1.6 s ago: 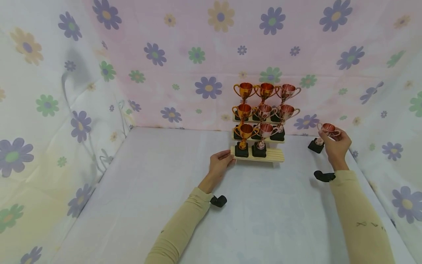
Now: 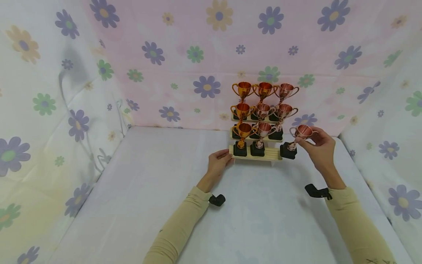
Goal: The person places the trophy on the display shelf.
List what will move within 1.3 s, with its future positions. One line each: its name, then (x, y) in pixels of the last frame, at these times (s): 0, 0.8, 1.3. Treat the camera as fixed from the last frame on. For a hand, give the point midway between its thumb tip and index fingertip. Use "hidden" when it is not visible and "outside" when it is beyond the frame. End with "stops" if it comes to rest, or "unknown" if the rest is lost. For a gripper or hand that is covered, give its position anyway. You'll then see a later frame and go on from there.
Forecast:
small rose-gold trophy with black base: (297, 140) (281, 141) (280, 141)
right hand: (296, 133) (279, 134) (278, 134)

